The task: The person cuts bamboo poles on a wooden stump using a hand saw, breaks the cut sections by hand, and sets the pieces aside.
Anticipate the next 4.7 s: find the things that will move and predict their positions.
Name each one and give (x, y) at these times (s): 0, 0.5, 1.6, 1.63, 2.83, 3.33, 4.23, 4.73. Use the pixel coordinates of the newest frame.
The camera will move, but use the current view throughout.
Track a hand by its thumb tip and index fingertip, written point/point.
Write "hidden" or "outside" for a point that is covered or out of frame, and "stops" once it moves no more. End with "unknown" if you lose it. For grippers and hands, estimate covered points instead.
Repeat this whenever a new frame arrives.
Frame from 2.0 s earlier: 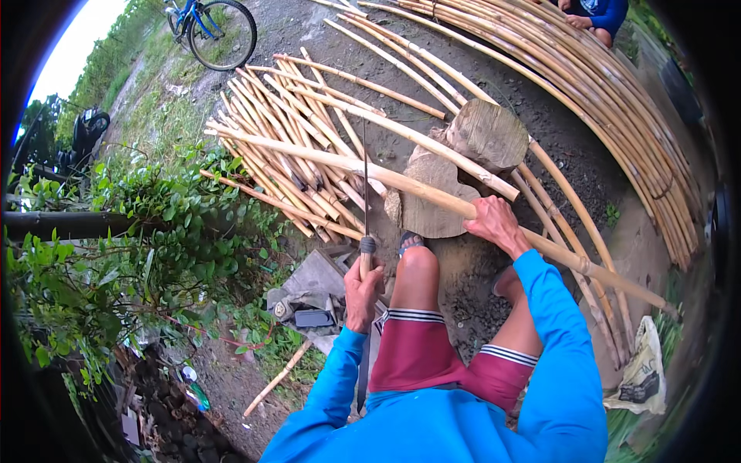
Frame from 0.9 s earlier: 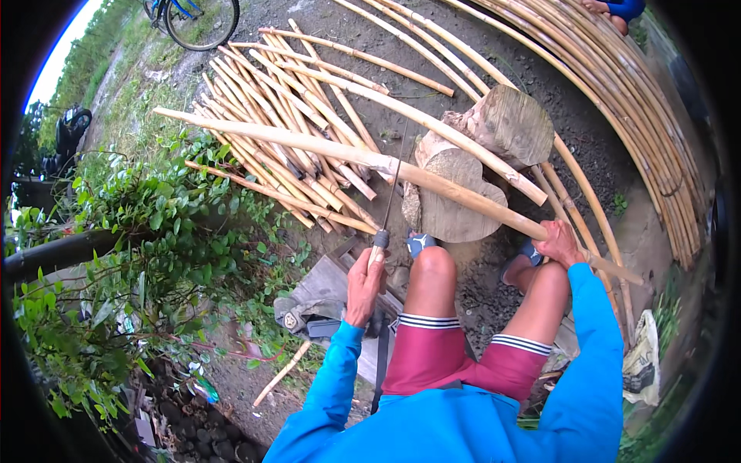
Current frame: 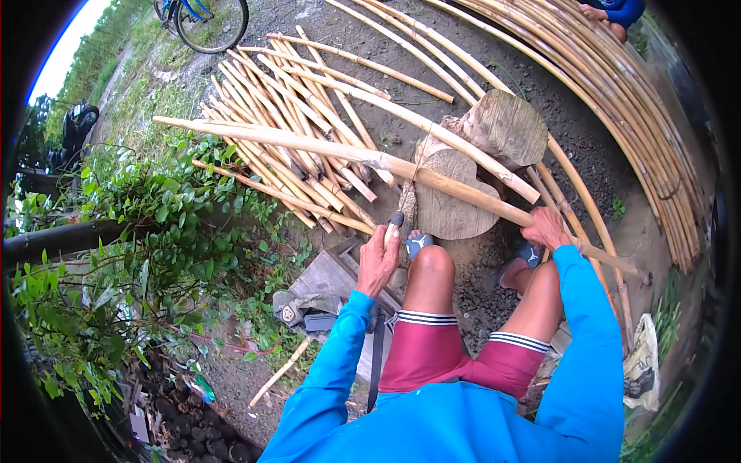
hand saw with wooden handle: (402, 208) (399, 209) (397, 223) (394, 235) (401, 219) (390, 240) (390, 249) (396, 219)
long bamboo pole: (454, 189) (449, 189) (448, 199) stops
left hand: (397, 233)/(392, 236) (397, 231)/(390, 242) (396, 245)/(389, 256) (394, 253)/(387, 263) (395, 256)/(389, 245) (384, 273)/(376, 275) (384, 277)/(377, 285) (387, 254)/(382, 260)
right hand: (525, 227)/(533, 221) (521, 224)/(528, 220) (526, 231)/(532, 226) (526, 229)/(532, 225) (522, 236)/(527, 233) stops

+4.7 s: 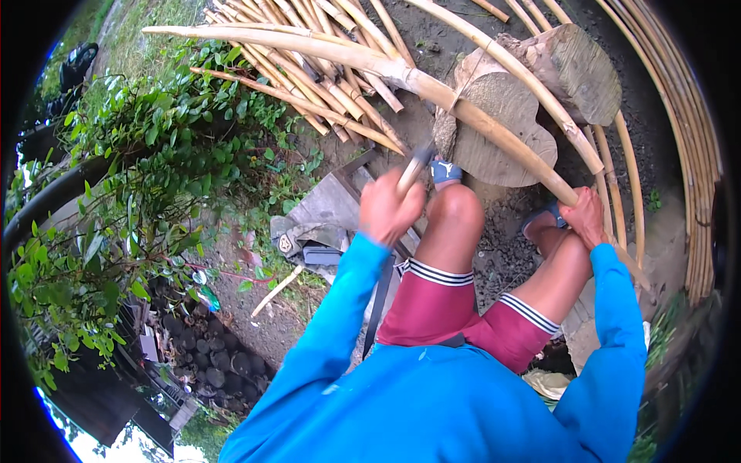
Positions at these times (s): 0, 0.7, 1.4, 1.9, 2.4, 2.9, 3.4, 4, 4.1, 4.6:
hand saw with wooden handle: (428, 145) (419, 160) (406, 183) (429, 142) (426, 159) (411, 178) (418, 163) (426, 138) (392, 201) (438, 124)
left hand: (411, 188)/(404, 192) (406, 199)/(398, 201) (402, 206)/(398, 207) (409, 196)/(401, 203) (408, 201)/(400, 201) (398, 212)/(392, 214) (402, 200)/(395, 202) (403, 194)/(393, 198) (390, 223)/(381, 228) (411, 193)/(399, 196)

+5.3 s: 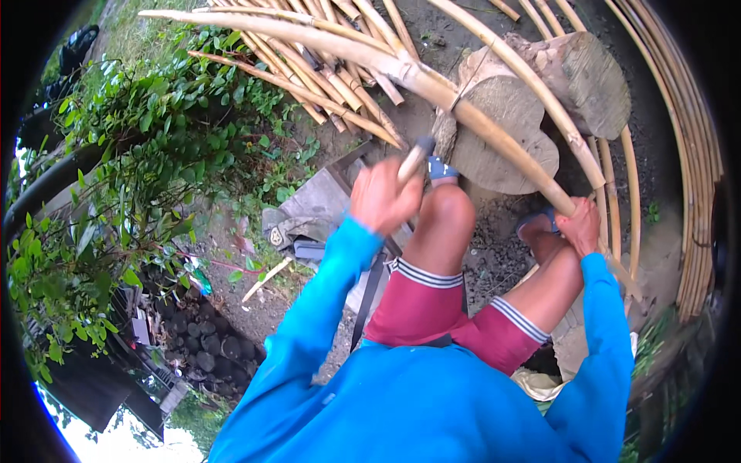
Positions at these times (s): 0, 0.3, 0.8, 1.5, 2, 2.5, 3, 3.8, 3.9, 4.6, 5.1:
hand saw with wooden handle: (431, 137) (441, 122) (399, 189) (393, 199) (435, 126) (407, 187) (425, 141) (424, 142) (414, 175) (416, 174) (432, 144)
long bamboo pole: (490, 132) (491, 131) (496, 136) (497, 133) (492, 128) (504, 132) (494, 128) (492, 128) (497, 133) (499, 134) (506, 132)
left hand: (408, 185)/(397, 191) (411, 178)/(400, 180) (387, 218)/(380, 219) (389, 222)/(384, 220) (407, 182)/(399, 184) (395, 218)/(387, 219) (404, 197)/(395, 199) (403, 201)/(391, 200) (395, 220)/(385, 223) (395, 216)/(388, 219) (409, 205)/(399, 208)

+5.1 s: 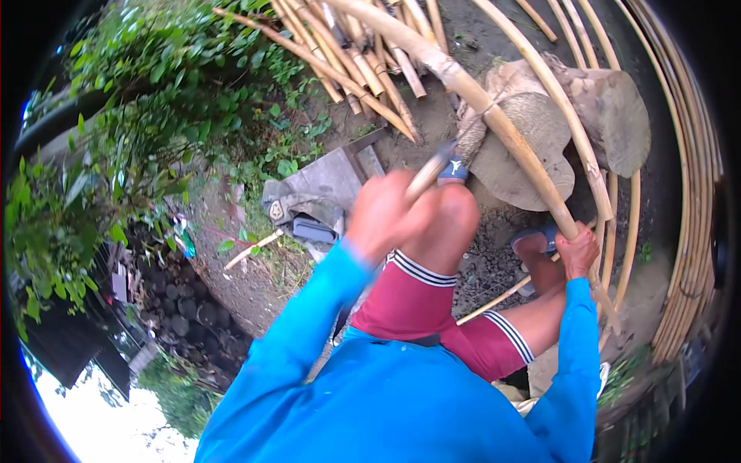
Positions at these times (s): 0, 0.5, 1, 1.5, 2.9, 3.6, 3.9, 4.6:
hand saw with wooden handle: (452, 146) (450, 148) (482, 111) (482, 108) (454, 106) (448, 127) (452, 129) (452, 140)
long bamboo pole: (518, 146) (518, 144) (525, 141) (523, 142) (508, 133) (508, 137) (510, 140) (510, 151)
left hand: (419, 202)/(407, 203) (418, 193)/(409, 195) (459, 151)/(444, 152) (461, 148)/(448, 150) (437, 155)/(429, 158) (425, 160)/(424, 169) (429, 158)/(427, 169) (438, 170)/(418, 179)

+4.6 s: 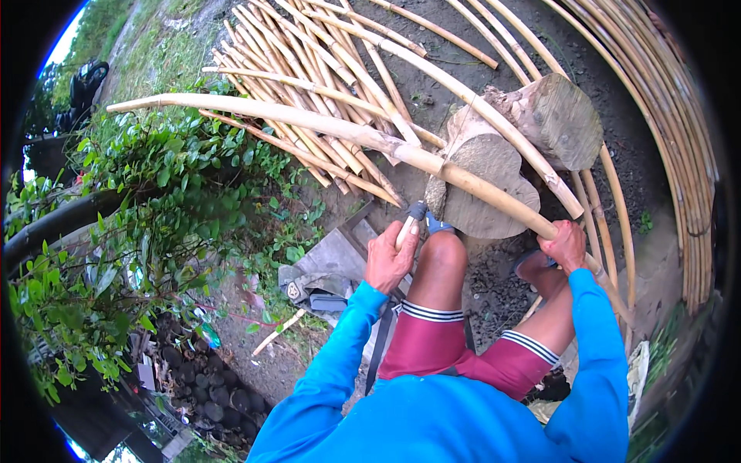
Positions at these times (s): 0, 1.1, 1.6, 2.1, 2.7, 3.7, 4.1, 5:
hand saw with wooden handle: (423, 200) (409, 241) (425, 201) (424, 189) (409, 241) (410, 244) (405, 248) (425, 187)
left hand: (417, 229)/(403, 241) (405, 275)/(396, 281) (415, 245)/(406, 254) (418, 228)/(408, 232) (409, 263)/(401, 269) (405, 273)/(401, 274) (405, 270)/(398, 276) (416, 234)/(410, 238)

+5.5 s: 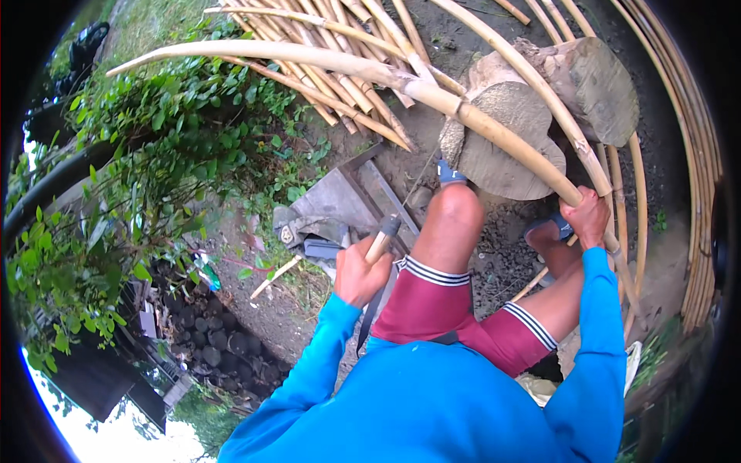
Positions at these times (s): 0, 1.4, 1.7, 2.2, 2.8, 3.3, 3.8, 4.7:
hand saw with wooden handle: (398, 214) (406, 204) (415, 192) (424, 163) (376, 220) (380, 183) (374, 183) (409, 203)
long bamboo pole: (498, 134) (501, 136) (506, 129) (497, 135) (511, 145) (531, 145) (540, 149) (551, 143)
left hand: (395, 236)/(393, 231) (396, 236)/(394, 234) (397, 239)/(387, 244) (407, 211)/(396, 216) (373, 256)/(365, 254) (387, 233)/(385, 234) (390, 232)/(387, 234) (421, 254)/(414, 253)
right hand: (563, 194)/(574, 198) (563, 195)/(574, 196) (561, 192)/(572, 193) (562, 195)/(573, 196) (562, 197)/(575, 198) (563, 189)/(575, 189) (566, 195)/(583, 183) (577, 190)/(589, 189)

